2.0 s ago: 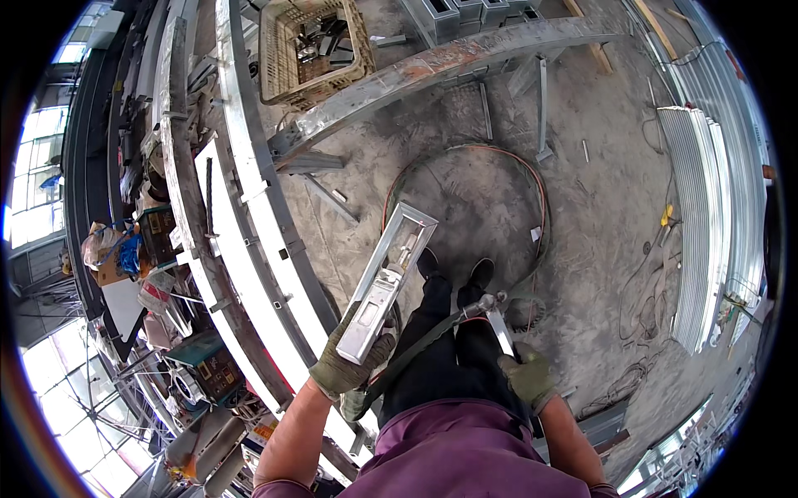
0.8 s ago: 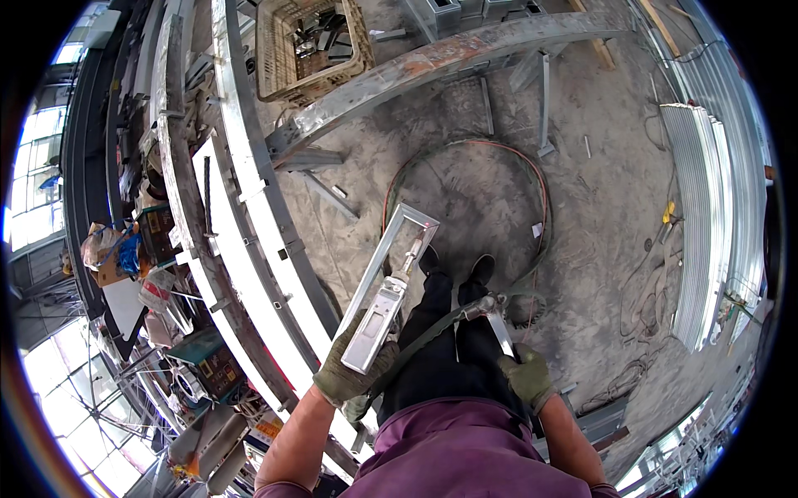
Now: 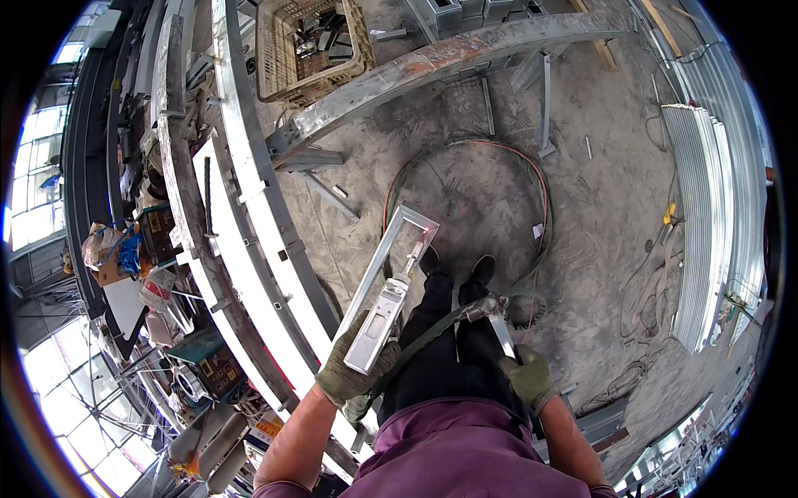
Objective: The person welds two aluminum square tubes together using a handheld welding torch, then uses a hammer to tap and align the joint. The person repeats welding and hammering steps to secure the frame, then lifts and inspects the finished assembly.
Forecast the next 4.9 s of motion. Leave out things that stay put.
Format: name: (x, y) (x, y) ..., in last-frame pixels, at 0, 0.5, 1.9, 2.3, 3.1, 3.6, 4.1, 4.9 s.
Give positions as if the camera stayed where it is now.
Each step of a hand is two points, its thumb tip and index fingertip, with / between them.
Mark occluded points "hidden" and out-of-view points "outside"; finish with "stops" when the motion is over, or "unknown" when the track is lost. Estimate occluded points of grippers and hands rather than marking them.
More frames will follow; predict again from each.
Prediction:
silver handheld welding torch: (379, 322) (380, 323) (380, 323) (381, 325) (381, 327) (381, 327) (375, 332) (347, 296)
metal-handled hammer: (504, 339) (505, 339) (505, 340) (506, 340) (506, 340) (506, 341) (516, 332) (505, 230)
left hand: (396, 354)/(399, 326) (393, 352)/(394, 326) (398, 355)/(399, 333) (393, 356)/(397, 334) (395, 356)/(399, 335) (393, 351)/(394, 328) (383, 349)/(390, 334) (375, 315)/(366, 296)
right hand: (501, 362)/(508, 358) (501, 362)/(509, 360) (503, 363)/(509, 360) (503, 362)/(510, 359) (504, 363)/(510, 362) (504, 364)/(509, 361) (517, 346)/(515, 356) (502, 237)/(517, 228)

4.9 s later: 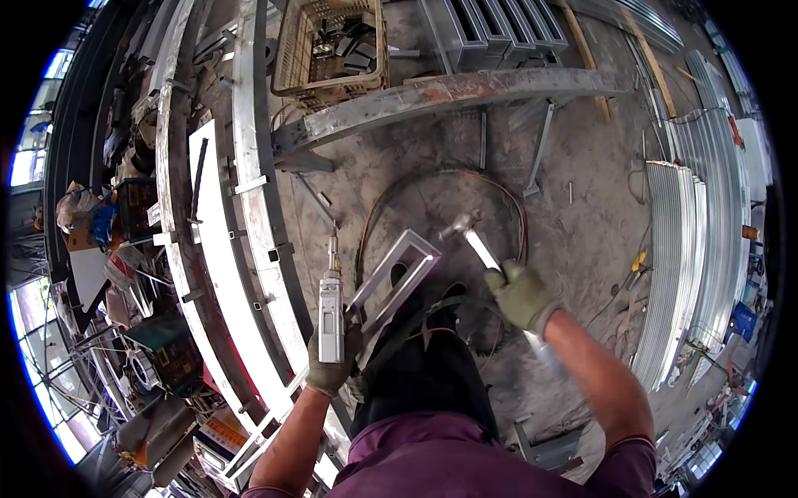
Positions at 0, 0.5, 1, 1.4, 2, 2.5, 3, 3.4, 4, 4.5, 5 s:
silver handheld welding torch: (330, 311) (351, 351) (375, 361) (375, 354) stops
metal-handled hammer: (491, 266) (514, 294) (486, 340) (487, 344) stops
left hand: (357, 334)/(349, 314) (362, 368)/(362, 359) (378, 366)/(388, 365) (390, 375)/(390, 357) (394, 377)/(392, 354) (393, 377)/(391, 353) (389, 374)/(390, 364) (391, 378)/(391, 361) stops
right hand: (489, 273)/(502, 266) (512, 301)/(509, 316) (484, 351)/(480, 361) (483, 355)/(480, 364) (482, 359)/(481, 365) (481, 360)/(481, 369) stops

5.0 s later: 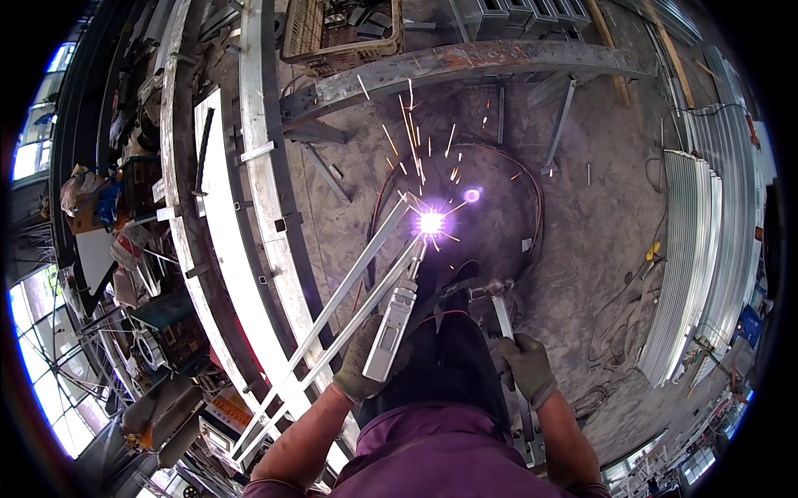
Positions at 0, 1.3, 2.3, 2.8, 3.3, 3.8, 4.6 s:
silver handheld welding torch: (393, 326) (313, 291) (321, 296) (320, 295) (296, 305) (406, 320) (428, 244)
metal-handled hammer: (506, 326) (532, 233) (546, 203) (526, 238) (516, 309) (479, 287) (390, 251)
left hand: (409, 356)/(407, 338) (347, 311)/(340, 299) (352, 309)/(343, 294) (349, 309)/(339, 292) (338, 311)/(324, 289) (441, 354)/(436, 317) (455, 292)/(430, 246)
right hand: (501, 341)/(501, 352) (528, 240)/(526, 257) (529, 208)/(527, 228) (516, 246)/(518, 262) (508, 315)/(505, 311) (482, 308)/(479, 307) (463, 279)/(436, 264)

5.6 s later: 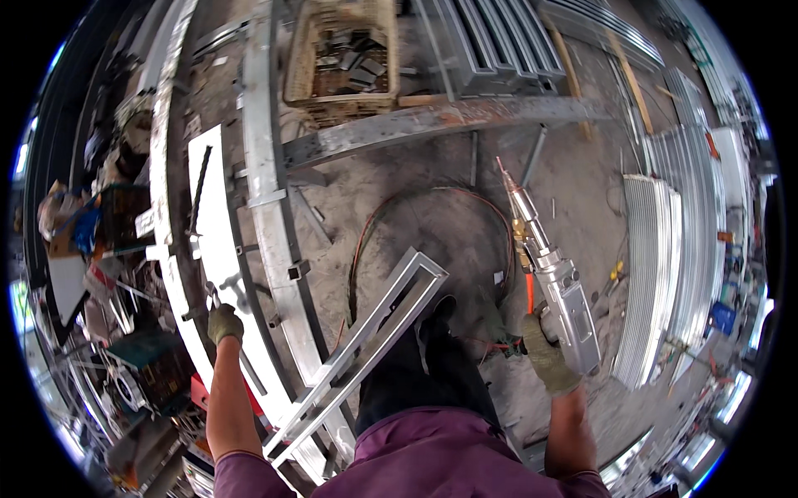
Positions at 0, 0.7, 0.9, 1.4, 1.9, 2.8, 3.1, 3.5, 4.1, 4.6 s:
silver handheld welding torch: (564, 305) (534, 321) (533, 322) (536, 319) (534, 304) (542, 297) (555, 280) (541, 291) (512, 293) (489, 326)
metal-handled hammer: (227, 327) (220, 320) (211, 316) (210, 320) (236, 330) (240, 332) stops
long rectangular square-tube frame: (362, 351) (362, 351) (362, 351) (362, 351) (362, 351) (362, 351) (362, 351) (362, 351) (362, 351) (349, 363)
left hand: (231, 314)/(233, 310) (223, 301)/(211, 313) (215, 305)/(202, 308) (205, 317)/(205, 317) (230, 328)/(229, 328) (237, 332)/(238, 333) (239, 336)/(229, 331) (328, 339)/(307, 316) (504, 410)/(490, 380) (361, 356)/(348, 333)
right hand: (528, 323)/(537, 309) (510, 333)/(516, 321) (509, 334)/(518, 319) (512, 333)/(519, 316) (502, 325)/(506, 309) (508, 320)/(512, 305) (516, 304)/(522, 285) (503, 321)/(509, 303) (500, 325)/(501, 314) (471, 353)/(477, 339)

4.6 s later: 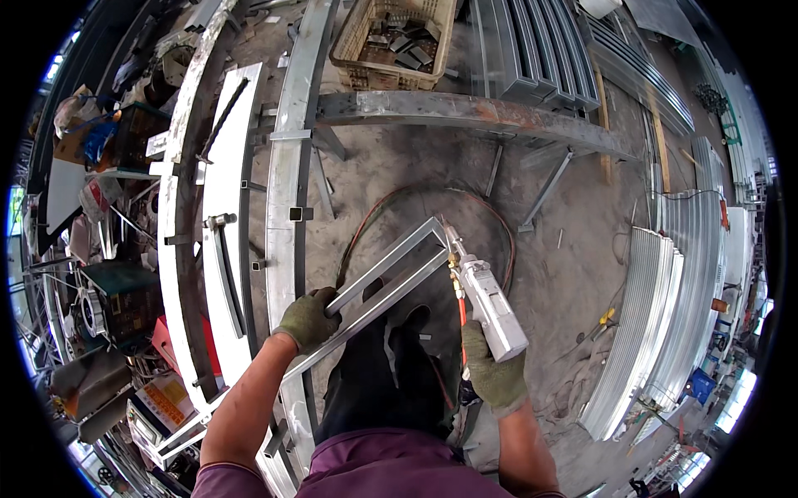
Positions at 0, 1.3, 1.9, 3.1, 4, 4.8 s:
silver handheld welding torch: (489, 305) (465, 312) (463, 311) (463, 317) (468, 326) (477, 308)
right hand: (465, 330)/(472, 318) (433, 333)/(443, 329) (430, 332)/(441, 328) (431, 340)/(442, 333) (438, 347)/(447, 339) (456, 333)/(463, 322)

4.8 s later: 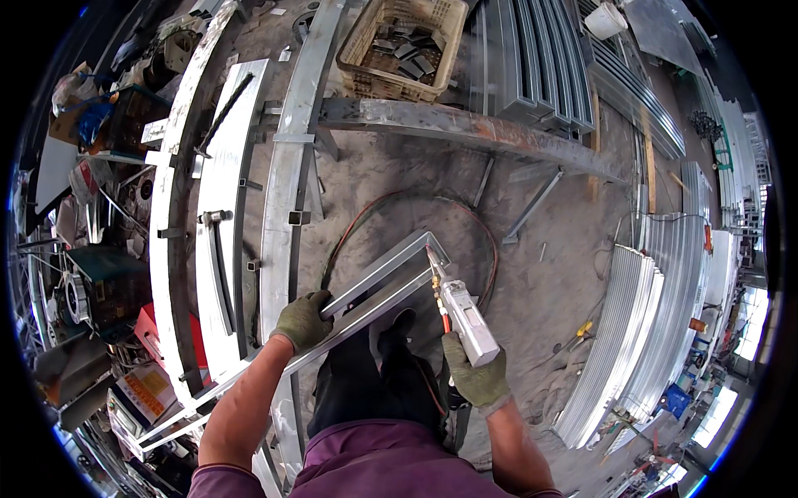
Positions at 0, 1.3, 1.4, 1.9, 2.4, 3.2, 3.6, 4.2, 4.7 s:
silver handheld welding torch: (465, 319) (673, 230) (652, 194) (539, 249) (528, 250) stops
long rectangular square-tube frame: (318, 332) (310, 341) (308, 339) (305, 343) (308, 340) stops
left hand: (329, 319)/(328, 298) (332, 319)/(313, 305) (323, 309)/(314, 307) (308, 300)/(306, 309) (309, 299)/(305, 304) stops
right hand: (444, 341)/(451, 331) (644, 241)/(638, 220) (631, 226)/(621, 218) (559, 279)/(543, 264) (547, 277)/(533, 268) (541, 278)/(531, 269) (542, 277)/(530, 266) (544, 279)/(533, 270) (544, 280)/(535, 270)

